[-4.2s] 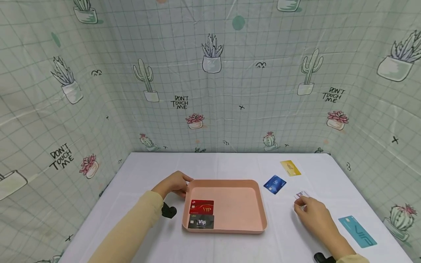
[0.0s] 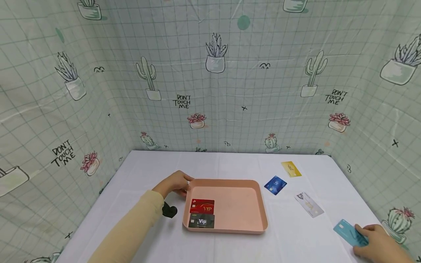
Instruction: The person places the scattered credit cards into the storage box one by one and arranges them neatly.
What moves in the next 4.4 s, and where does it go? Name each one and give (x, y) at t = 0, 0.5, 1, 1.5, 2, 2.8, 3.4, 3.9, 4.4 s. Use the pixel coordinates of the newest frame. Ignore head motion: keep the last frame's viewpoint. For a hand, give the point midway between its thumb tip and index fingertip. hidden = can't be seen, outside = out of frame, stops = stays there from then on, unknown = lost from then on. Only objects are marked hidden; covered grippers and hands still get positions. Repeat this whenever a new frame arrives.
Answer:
teal VIP card: hidden hidden (345, 229) (334, 222) (324, 217) (305, 205) (290, 199) (280, 197) (274, 196)

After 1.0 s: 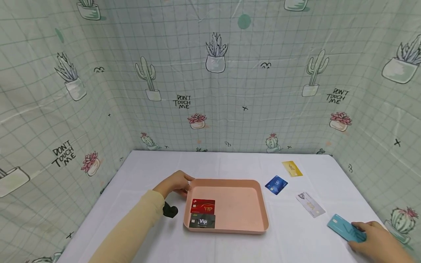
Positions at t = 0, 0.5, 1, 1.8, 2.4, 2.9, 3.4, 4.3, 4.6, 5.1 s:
teal VIP card: (347, 229) (335, 222) (326, 217) (306, 205) (291, 199) (281, 197) (275, 197) (267, 197) (266, 197) (263, 195)
right hand: (349, 237) (337, 227) (327, 219) (308, 206) (294, 201) (285, 199) (278, 198) (271, 199) (270, 198) (267, 196)

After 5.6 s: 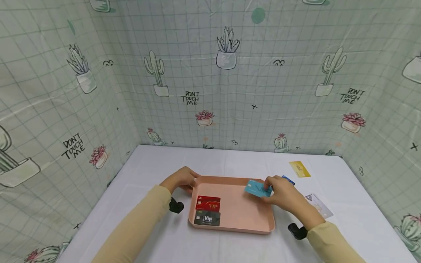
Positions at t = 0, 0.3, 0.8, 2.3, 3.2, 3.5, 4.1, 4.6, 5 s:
teal VIP card: (259, 189) (249, 188) (235, 187) (217, 191) (210, 191) stops
right hand: (264, 194) (256, 193) (242, 192) (223, 194) (218, 194) (222, 185) (236, 182) (246, 181) (254, 181)

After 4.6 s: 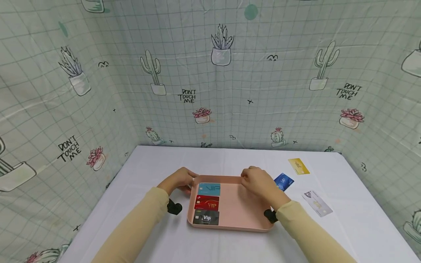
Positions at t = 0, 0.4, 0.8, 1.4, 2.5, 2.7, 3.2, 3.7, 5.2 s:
silver-white VIP card: (317, 203) (317, 203) (317, 203) hidden (310, 200) (303, 195) (305, 194) (301, 193) (266, 183)
right hand: (244, 177) (252, 178) (270, 182) (301, 188) (313, 193) (313, 192) (311, 189) (308, 188) (275, 179)

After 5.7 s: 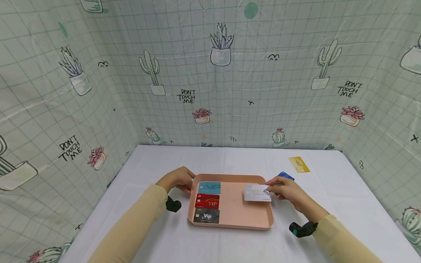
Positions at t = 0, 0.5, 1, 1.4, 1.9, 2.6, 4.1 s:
silver-white VIP card: (258, 193) (255, 202) (255, 214) (255, 217) stops
right hand: (267, 186) (263, 193) (261, 203) (262, 209) (262, 211) (259, 208) (280, 179)

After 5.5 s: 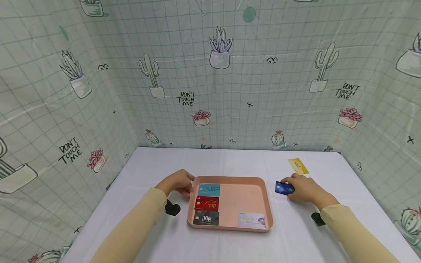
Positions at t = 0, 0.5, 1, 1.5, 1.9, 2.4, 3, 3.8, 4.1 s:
dark blue card: (285, 188) (285, 189) (280, 186) (278, 182) (270, 182) (257, 187) (250, 198) (251, 204) (251, 205)
right hand: (285, 189) (286, 190) (281, 188) (278, 183) (272, 181) (258, 186) (251, 197) (251, 202) (251, 202)

